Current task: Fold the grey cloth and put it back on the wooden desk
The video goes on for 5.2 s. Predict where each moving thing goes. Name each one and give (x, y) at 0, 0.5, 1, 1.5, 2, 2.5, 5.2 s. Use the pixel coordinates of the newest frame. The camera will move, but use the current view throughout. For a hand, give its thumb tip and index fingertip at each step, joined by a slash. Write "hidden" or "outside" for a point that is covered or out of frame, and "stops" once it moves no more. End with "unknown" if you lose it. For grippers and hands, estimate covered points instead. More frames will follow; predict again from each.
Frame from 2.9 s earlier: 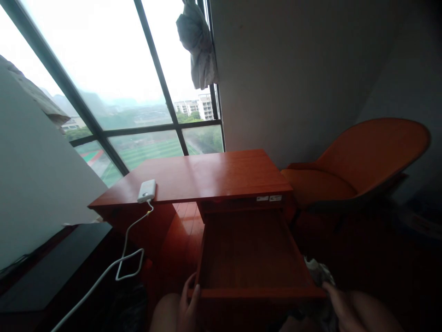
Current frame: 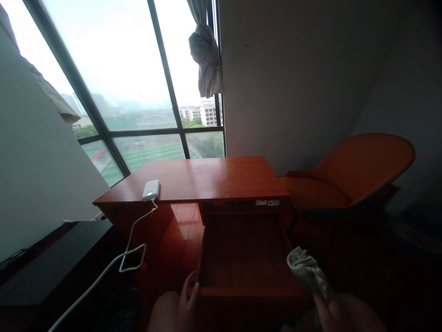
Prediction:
grey patterned cloth: (308, 272) (205, 287) (234, 289) (289, 285) (221, 284) (247, 288) hidden
wooden desk drawer: (249, 258) (252, 263) (251, 259) (248, 258) (251, 258) (250, 257) (245, 239)
left hand: (197, 282)/(195, 274) (176, 283)/(186, 277) (189, 284)/(194, 278) (194, 287)/(198, 276) (193, 287)/(197, 279) (193, 287)/(197, 280) (196, 257)/(200, 254)
right hand: (317, 306)/(315, 288) (187, 318)/(188, 287) (235, 307)/(222, 283) (301, 303)/(284, 279) (218, 308)/(213, 285) (243, 314)/(235, 281) unknown

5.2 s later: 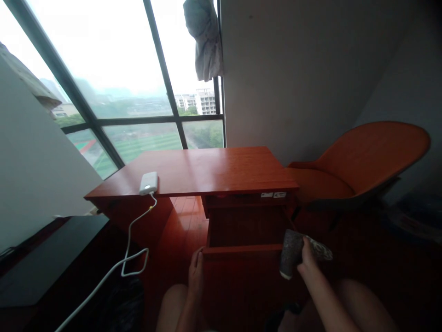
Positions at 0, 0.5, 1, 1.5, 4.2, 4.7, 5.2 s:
grey patterned cloth: hidden (246, 249) (219, 252) (278, 248) (268, 255) (215, 258) (296, 256)

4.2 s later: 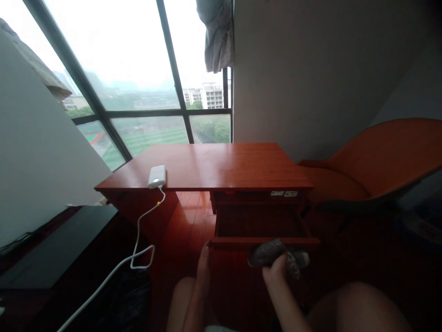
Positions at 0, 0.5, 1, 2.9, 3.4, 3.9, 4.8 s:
grey patterned cloth: (278, 255) (223, 255) (306, 257) (309, 242) (268, 250) (224, 248) (296, 265)
wooden desk drawer: (261, 226) (261, 227) (261, 227) (258, 227) (261, 226) (261, 227) (257, 218)
left hand: (206, 247)/(211, 240) (201, 244)/(211, 242) (206, 245)/(209, 241) (219, 247)/(212, 240) (205, 244)/(210, 239) (202, 245)/(211, 241) (223, 226)/(216, 222)
right hand: (282, 249)/(275, 245) (234, 247)/(228, 247) (320, 249)/(308, 237) (302, 249)/(319, 240) (274, 241)/(264, 238) (239, 245)/(233, 244) (313, 259)/(303, 258)

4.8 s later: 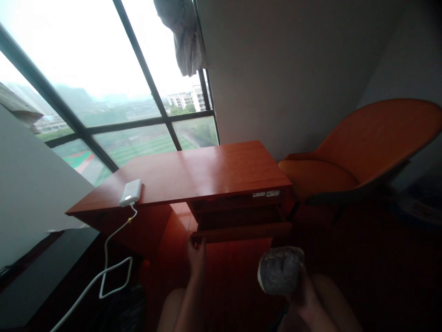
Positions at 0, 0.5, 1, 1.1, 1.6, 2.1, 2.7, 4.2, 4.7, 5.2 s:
grey patterned cloth: (280, 271) (278, 269) (276, 268) (276, 264) (272, 264) (270, 279) (253, 276) (263, 312) (266, 313) (247, 284)
wooden desk drawer: (240, 224) (239, 216) (237, 208) stops
left hand: (204, 238)/(198, 234) (205, 226)/(202, 224) (211, 234)/(207, 230) (220, 242)/(218, 239) (279, 303)/(278, 281) (255, 284)/(259, 271) (231, 281)/(249, 278) (242, 290)/(257, 284) (239, 291)/(253, 284) (232, 287)/(240, 274)

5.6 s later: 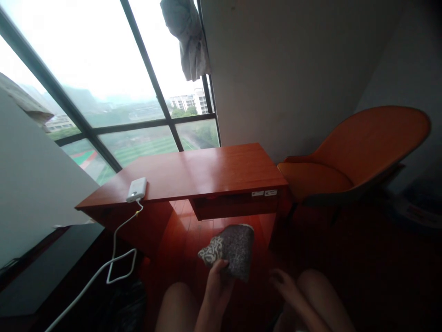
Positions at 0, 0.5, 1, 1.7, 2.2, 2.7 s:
grey patterned cloth: (229, 250) (232, 175) stops
left hand: (229, 263)/(227, 251) (241, 189)/(247, 188) (237, 192)/(240, 178) (238, 196)/(238, 180) (246, 297)/(252, 289) (253, 321)/(258, 314)
right hand: (271, 278)/(268, 275) (270, 289)/(264, 286) (269, 296)/(262, 291) (265, 293)/(265, 287) (261, 288)/(255, 283) (258, 313)/(249, 304)

